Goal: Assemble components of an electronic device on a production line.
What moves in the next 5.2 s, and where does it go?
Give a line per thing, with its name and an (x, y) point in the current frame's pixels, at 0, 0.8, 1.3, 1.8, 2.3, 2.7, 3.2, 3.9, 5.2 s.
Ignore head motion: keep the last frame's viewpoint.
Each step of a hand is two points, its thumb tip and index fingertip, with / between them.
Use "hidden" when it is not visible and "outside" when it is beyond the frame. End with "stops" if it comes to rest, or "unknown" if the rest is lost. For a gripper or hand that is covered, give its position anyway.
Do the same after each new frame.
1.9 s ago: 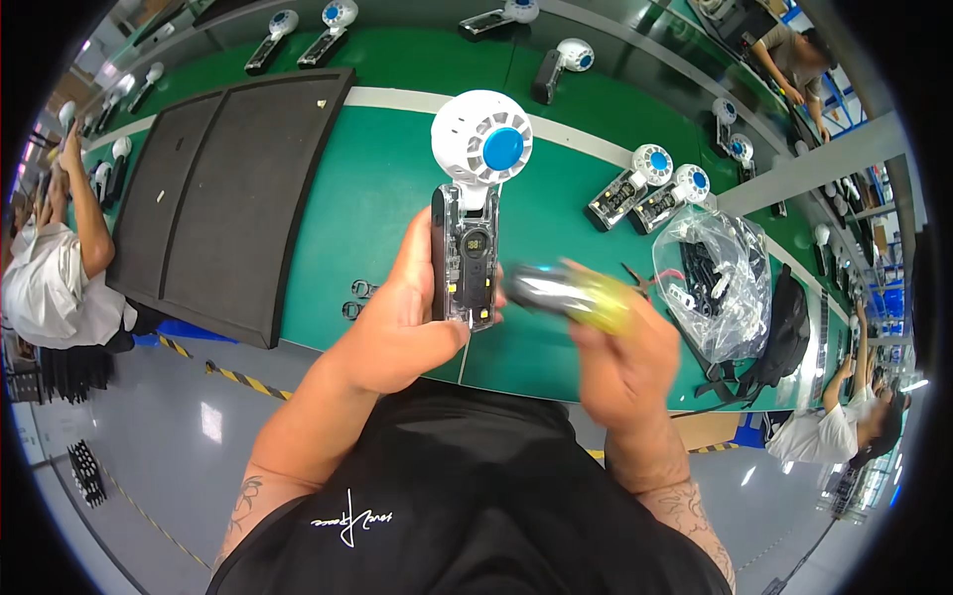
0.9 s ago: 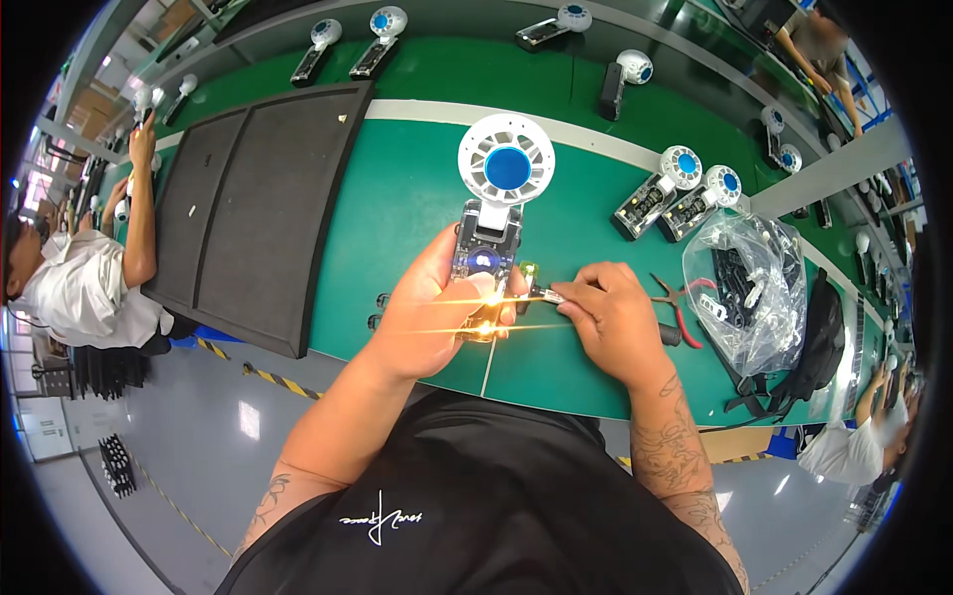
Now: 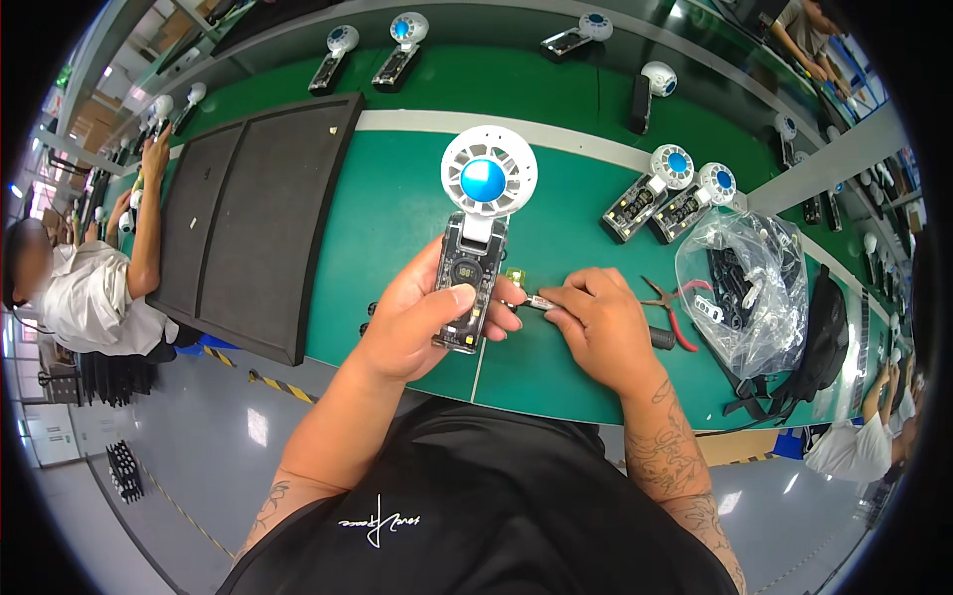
handheld fan with white head and clear body: (478, 235) (500, 183) (564, 78) stops
handheld fan with white head and clear body: (648, 192) (648, 192) (663, 182) (382, 152) (289, 283) (284, 246) (337, 231) (422, 245) (450, 225)
mallet with yellow and black head: (566, 309) (607, 320) (609, 330) (569, 352) (569, 352) (569, 352) (569, 352) (569, 352) (681, 356)
small black plastic panel: (372, 309) (372, 309) (372, 309) (372, 309) (372, 309) (378, 311) (389, 303) (489, 317) (436, 281)
left hand: (471, 285)/(494, 244) (475, 195)/(482, 195) (637, 219)/(623, 179) (400, 201)/(420, 140) (328, 318)/(310, 280) (327, 282)/(311, 251) (394, 288)/(369, 242) (438, 338)/(436, 245) (462, 315)/(465, 231)
right hand: (559, 314)/(552, 296) (554, 314)/(548, 295) (551, 314)/(545, 297) (493, 323)/(482, 300) (433, 317)/(427, 305) (418, 306)/(411, 290) (437, 316)/(437, 294) (500, 331)/(503, 274) (583, 334)/(576, 301)

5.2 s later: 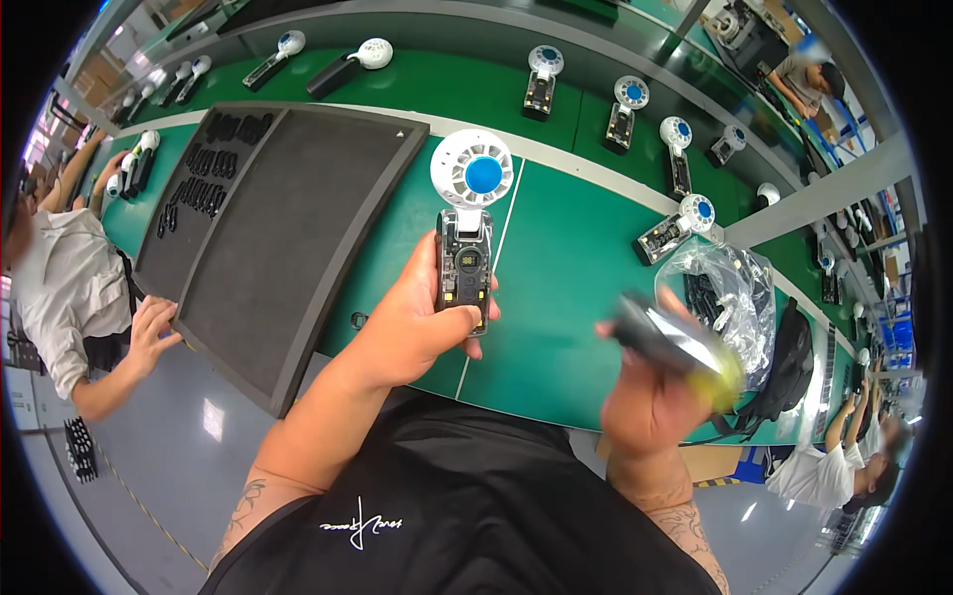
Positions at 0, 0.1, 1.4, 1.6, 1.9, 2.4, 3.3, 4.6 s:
handheld fan with white head and clear body: (468, 228) (464, 219) (463, 256) (446, 257) (445, 260) (507, 299) (340, 232) (362, 165)
mallet with yellow and black head: (673, 357) (520, 289) (543, 281) (567, 282) (560, 290) (588, 309) stops
small black plastic panel: (468, 277) (465, 264) (467, 299) (443, 301) (436, 306) (398, 302) (335, 294) (342, 188)
small black plastic panel: (360, 320) (360, 320) hidden hidden hidden hidden hidden (445, 295)
left hand: (470, 314)/(475, 236) (474, 316)/(479, 235) (461, 312)/(468, 241) (446, 297)/(465, 244) (440, 290)/(462, 248) (472, 324)/(489, 279) (372, 323)/(353, 223) (362, 230)/(364, 192)
right hand: (583, 337)/(582, 307) (552, 327)/(538, 292) (548, 307)/(538, 264) (572, 303)/(563, 269) (565, 302)/(559, 274) (519, 332)/(555, 242) (409, 339)/(400, 307) (473, 326)/(468, 306)

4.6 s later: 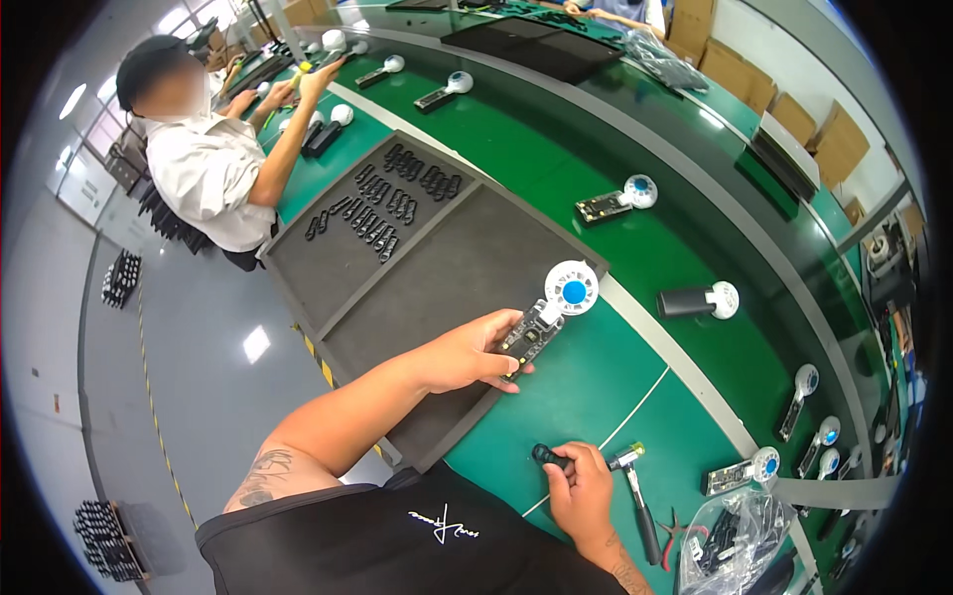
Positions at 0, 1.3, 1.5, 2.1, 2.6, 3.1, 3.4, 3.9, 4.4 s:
handheld fan with white head and clear body: (546, 315) (356, 136) stops
small black plastic panel: (552, 458) (549, 439) (579, 432) hidden hidden hidden hidden hidden hidden
small black plastic panel: (316, 226) (316, 226) (316, 226) (316, 226) (316, 226) (316, 226) (316, 226) (317, 206) (486, 432)
left hand: (515, 360)/(529, 322) (456, 215)/(466, 189) (482, 411)/(509, 381) (483, 441)/(502, 403) (487, 447)/(505, 411) (482, 434)/(504, 408) (429, 398)/(457, 380) (317, 214)/(308, 211) (464, 414)/(490, 417)
right hand: (549, 471)/(555, 455) (541, 449)/(553, 435) (566, 444)/(581, 432) (594, 295)/(605, 288) (535, 358)/(531, 333) (507, 481)/(506, 472) (510, 464)/(508, 455) (504, 452)/(502, 445) (501, 428)/(489, 405)

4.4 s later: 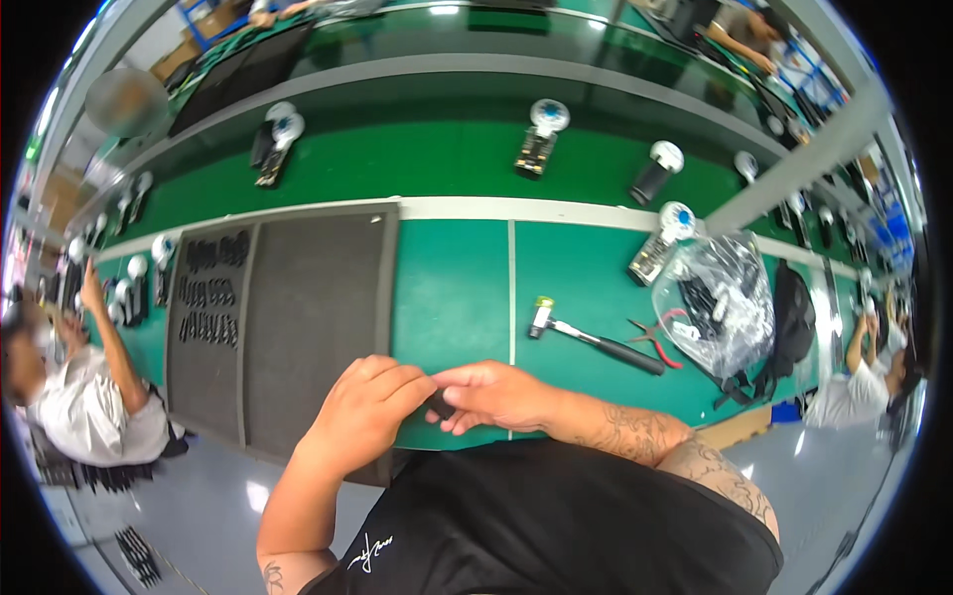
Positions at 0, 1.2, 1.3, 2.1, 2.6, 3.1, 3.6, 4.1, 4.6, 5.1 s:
handheld fan with white head and clear body: (661, 242) (677, 225) (677, 227) (579, 216) (494, 281) (467, 293) (448, 293) (452, 286) (428, 293) (429, 299)
small black plastic panel: (438, 402) (736, 338) (738, 339) (669, 298) (621, 309) (549, 328) (497, 328) (474, 324) (513, 329) (517, 336)
left hand: (408, 405)/(427, 389) (655, 266)/(656, 232) (653, 264)/(653, 231) (554, 239)/(549, 241) (489, 305)/(509, 288) (475, 352)/(471, 293) (494, 388)/(453, 304) (479, 361)/(437, 283) (423, 317)/(454, 304) (418, 319)/(458, 323)
right hand: (448, 388)/(425, 379) (734, 356)/(739, 305) (738, 358)/(742, 306) (689, 311)/(684, 245) (657, 319)/(635, 261) (565, 323)/(562, 282) (506, 339)/(503, 295) (482, 344)/(477, 310) (527, 343)/(524, 299) (534, 349)/(528, 304)

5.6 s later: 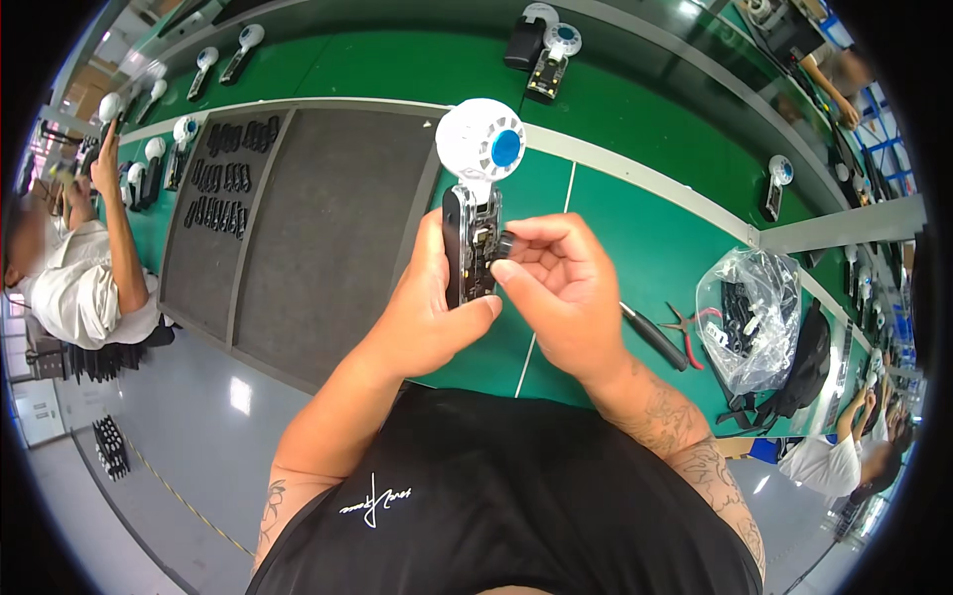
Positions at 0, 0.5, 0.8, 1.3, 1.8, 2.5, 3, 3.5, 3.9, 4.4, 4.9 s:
handheld fan with white head and clear body: (476, 204) (456, 195) (425, 199) (422, 204) (422, 205) (446, 209) (439, 227) (427, 222) (434, 225) (417, 224) (439, 223)
mallet with yellow and black head: (637, 323) (637, 323) (618, 306) (617, 300) (573, 302) (522, 296) (613, 277) (567, 268) (569, 253) (561, 248) (572, 249)
small black plastic panel: (499, 256) (467, 245) (430, 243) (431, 239) (427, 243) (451, 259) (438, 280) (432, 270) (436, 272) (439, 266) (443, 260)
left hand: (491, 298)/(486, 221) (468, 278)/(457, 207) (439, 285)/(446, 208) (441, 281)/(442, 216) (440, 287)/(439, 218) (463, 305)/(463, 236) (448, 293)/(455, 245) (429, 268)/(447, 224) (436, 291)/(444, 218) (420, 286)/(431, 211) (452, 293)/(458, 227)
right hand: (504, 282)/(509, 235) (507, 269)/(502, 223) (600, 299)/(612, 282) (611, 299)/(605, 271) (572, 306)/(557, 271) (540, 307)/(513, 264) (592, 296)/(580, 252) (574, 278)/(568, 255) (576, 266)/(570, 244) (569, 264)/(563, 239) (579, 262)/(572, 238)

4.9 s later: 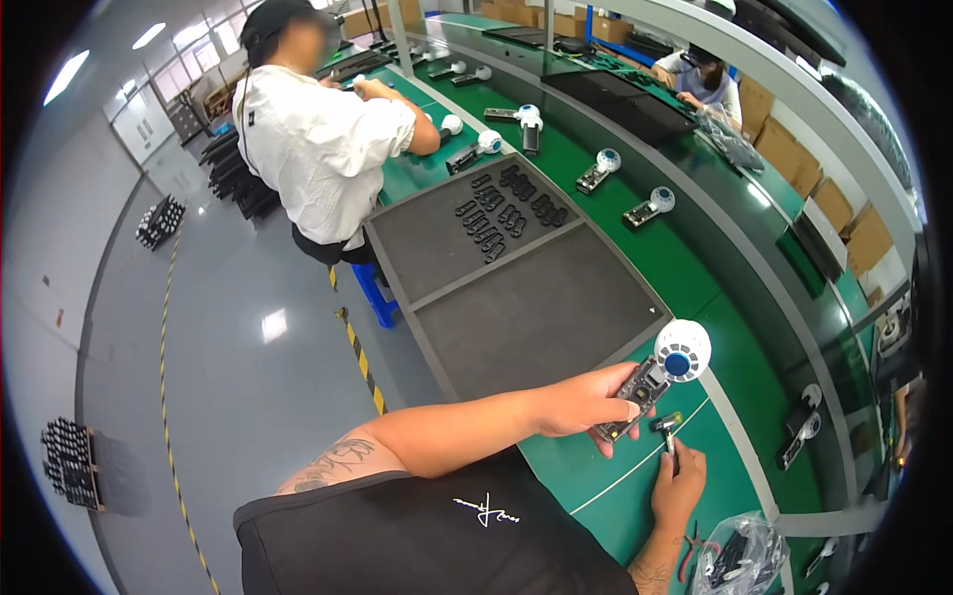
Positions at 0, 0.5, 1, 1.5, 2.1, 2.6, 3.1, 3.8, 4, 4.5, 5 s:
handheld fan with white head and clear body: (651, 378) (629, 365) (667, 430) (631, 435) (634, 415) (640, 418) (638, 416) (624, 415) (576, 216) (475, 145) (499, 148)
small black plastic panel: (636, 399) (622, 383) (623, 401) (625, 421) (623, 418) (630, 423) hidden hidden hidden hidden hidden
left hand: (629, 419)/(653, 388) (622, 391)/(637, 379) (612, 451)/(631, 438) (645, 403)/(643, 396) (648, 384)/(647, 387) (657, 395)/(651, 391) (649, 393)/(651, 387) (589, 417)/(622, 387) (551, 233)/(547, 211) (460, 157)/(445, 153) (672, 265)/(663, 236)
right hand: (667, 462)/(675, 444) (670, 461)/(677, 442) (654, 476)/(683, 436) (620, 469)/(616, 421) (609, 442)/(604, 414) (619, 440)/(613, 429) (618, 440)/(612, 426) (633, 429)/(624, 396) (671, 453)/(685, 427) (609, 506)/(623, 488) (608, 501)/(621, 485)

